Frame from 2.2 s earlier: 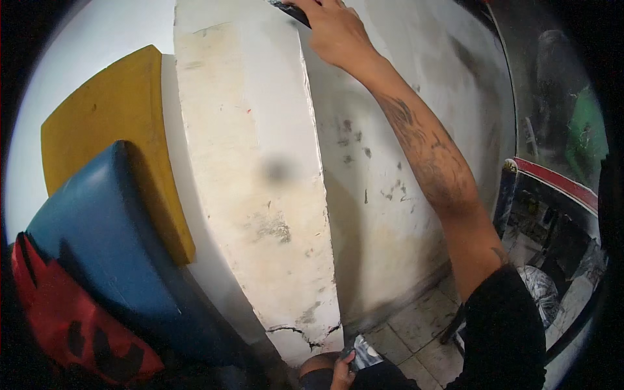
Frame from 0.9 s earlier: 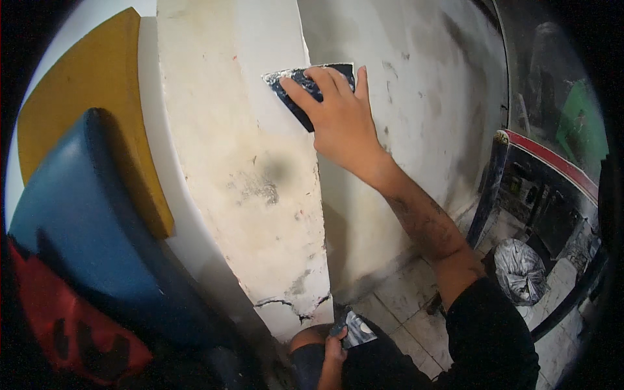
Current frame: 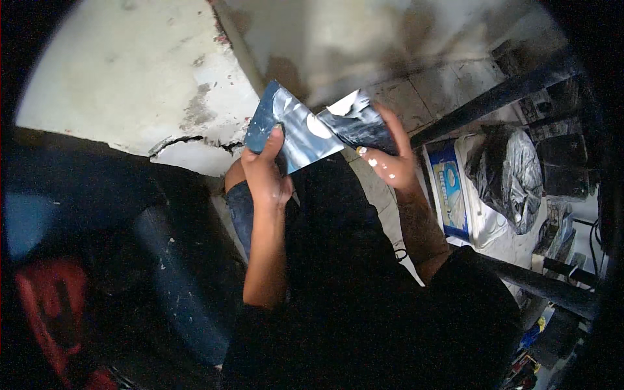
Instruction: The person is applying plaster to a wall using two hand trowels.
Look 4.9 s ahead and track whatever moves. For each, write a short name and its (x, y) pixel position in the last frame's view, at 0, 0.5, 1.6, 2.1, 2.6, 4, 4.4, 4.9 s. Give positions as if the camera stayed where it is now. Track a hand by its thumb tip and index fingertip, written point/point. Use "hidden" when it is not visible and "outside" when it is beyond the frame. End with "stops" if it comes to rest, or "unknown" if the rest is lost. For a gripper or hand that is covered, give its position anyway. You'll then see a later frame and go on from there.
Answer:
dark metal plaster scraper: (355, 121) (349, 30) hidden hidden hidden (375, 86) hidden hidden
shiny blue-silver plaster scraper: (291, 132) (314, 175) (254, 200) (258, 202) (256, 211) (317, 172) (304, 161) (303, 158)
left hand: (280, 129)/(276, 121) (301, 171)/(297, 157) (248, 206)/(246, 197) (242, 208)/(245, 203) (250, 220)/(250, 202) (302, 175)/(302, 153) (298, 168)/(300, 152) (296, 160)/(292, 150)
right hand: (366, 149)/(365, 102) (360, 54)/(367, 16) unknown

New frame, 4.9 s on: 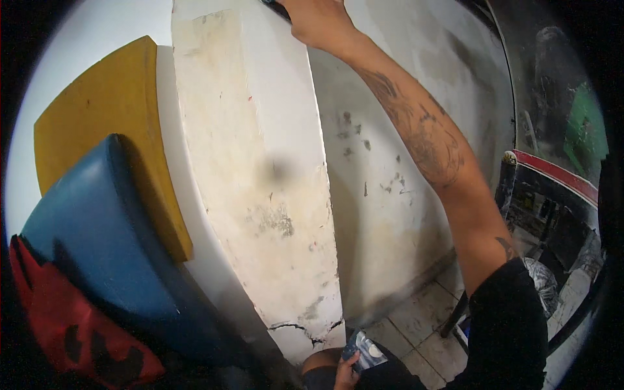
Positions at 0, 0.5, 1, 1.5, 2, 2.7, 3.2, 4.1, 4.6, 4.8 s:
dark metal plaster scraper: (277, 8) (311, 120) (352, 277) (408, 334) (401, 328) (404, 316) (416, 326) (305, 36) (290, 41) (287, 58)
shiny blue-silver plaster scraper: (364, 352) (365, 353) (361, 356) (362, 350) (358, 336) (382, 321) (378, 323) (321, 389) outside outside
left hand: (358, 353)/(355, 348) (361, 355)/(359, 348) (357, 357)/(355, 352) (359, 346)/(354, 342) (354, 335)/(344, 335) (376, 314)/(374, 314) (383, 308)/(383, 311) (314, 384)/(319, 382) outside/(317, 385) outside/(317, 384)
right hand: (298, 7)/outside (322, 140)/(296, 112) (367, 296)/(346, 278) (417, 346)/(412, 329) (406, 339)/(401, 320) (413, 320)/(395, 310) (442, 322)/(430, 315) (302, 48)/(300, 18) (298, 60)/(293, 22) (303, 88)/(297, 48)

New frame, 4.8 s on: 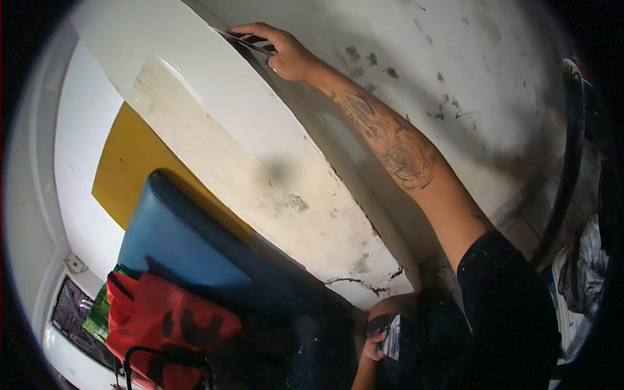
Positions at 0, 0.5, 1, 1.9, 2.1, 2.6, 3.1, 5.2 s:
dark metal plaster scraper: (250, 44) (324, 113) (365, 186) (488, 289) (481, 280) (310, 18) (238, 14) (254, 9)
shiny blue-silver plaster scraper: (388, 335) (392, 334) (400, 329) (411, 314) (385, 330) (388, 334) (390, 332) (431, 307)
left hand: (388, 334)/(392, 328) (390, 331)/(393, 321) (400, 327)/(400, 317) (407, 310)/(412, 303) (380, 329)/(388, 320) (381, 339)/(382, 331) (384, 336)/(387, 332) (427, 308)/(426, 299)
right hand: (288, 56)/(250, 31) (334, 123)/(305, 97) (398, 202)/(387, 184) (489, 296)/(489, 277) (482, 292)/(486, 267) (313, 36)/(290, 8) (255, 21)/outside (305, 17)/(248, 7)

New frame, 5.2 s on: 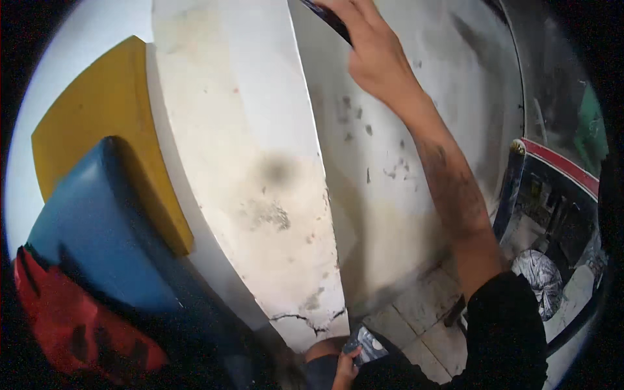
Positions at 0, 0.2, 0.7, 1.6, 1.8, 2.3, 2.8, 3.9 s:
dark metal plaster scraper: (330, 19) outside (258, 14) (349, 269) (394, 290) (398, 325) (323, 23) outside
shiny blue-silver plaster scraper: (365, 346) (365, 344) (363, 344) (360, 350) (357, 334) (370, 335) (311, 385) hidden
left hand: (361, 348)/(358, 340) (359, 347)/(356, 343) (358, 345)/(355, 339) (357, 350)/(353, 343) (351, 337)/(343, 330) (364, 336)/(354, 328) outside/(301, 389) outside
right hand: (359, 50)/(329, 14) outside (280, 17)/outside (358, 289)/(338, 267) (403, 306)/(402, 278) (401, 330)/(395, 312) (327, 39)/(328, 10) outside

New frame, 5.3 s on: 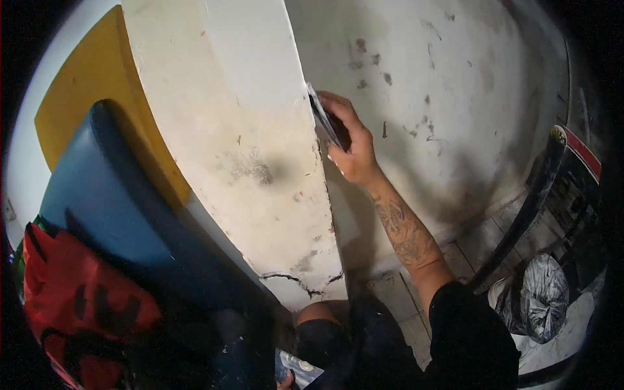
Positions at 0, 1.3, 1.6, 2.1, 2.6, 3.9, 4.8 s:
dark metal plaster scraper: (327, 119) (455, 203) (440, 199) (507, 130) (570, 107) hidden hidden
shiny blue-silver plaster scraper: (296, 370) (321, 265) (355, 254) (367, 97) outside (148, 341) outside
left hand: (285, 377)/(284, 371) (315, 267)/(302, 246) (351, 252)/(340, 242) (352, 72)/(335, 111) outside/(314, 10) (151, 378)/(149, 348) outside
right hand: (333, 138)/(321, 100) (455, 227)/(476, 192) (449, 226)/(454, 180) (540, 134)/(505, 122) (588, 164)/(508, 40) unknown

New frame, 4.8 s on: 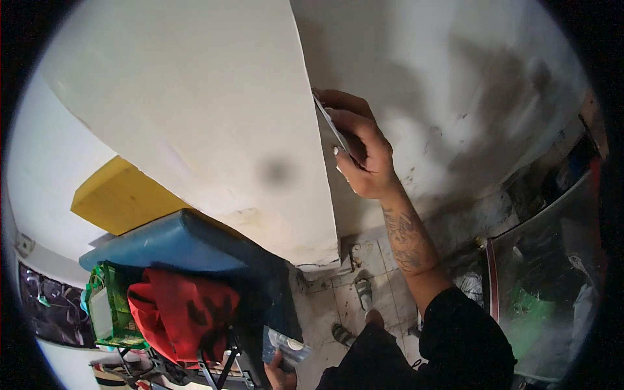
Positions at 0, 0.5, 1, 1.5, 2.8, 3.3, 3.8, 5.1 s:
dark metal plaster scraper: (334, 129) (332, 191) (330, 217) (343, 243) (374, 254) outside hidden outside
shiny blue-silver plaster scraper: (285, 349) (293, 359) (295, 356) (309, 349) (310, 314) (315, 294) (274, 304) (265, 306)
left hand: (278, 352)/(276, 344) (286, 363)/(282, 354) (292, 358)/(290, 350) (307, 349)/(304, 343) (306, 318)/(300, 308) (306, 303)/(304, 295) (276, 306)/(278, 297) (261, 310)/(260, 301)
right hand: (327, 145)/(324, 109) (327, 208)/(328, 188) (330, 234)/(329, 225) (348, 253)/(342, 246) (381, 262)/(374, 233) unknown

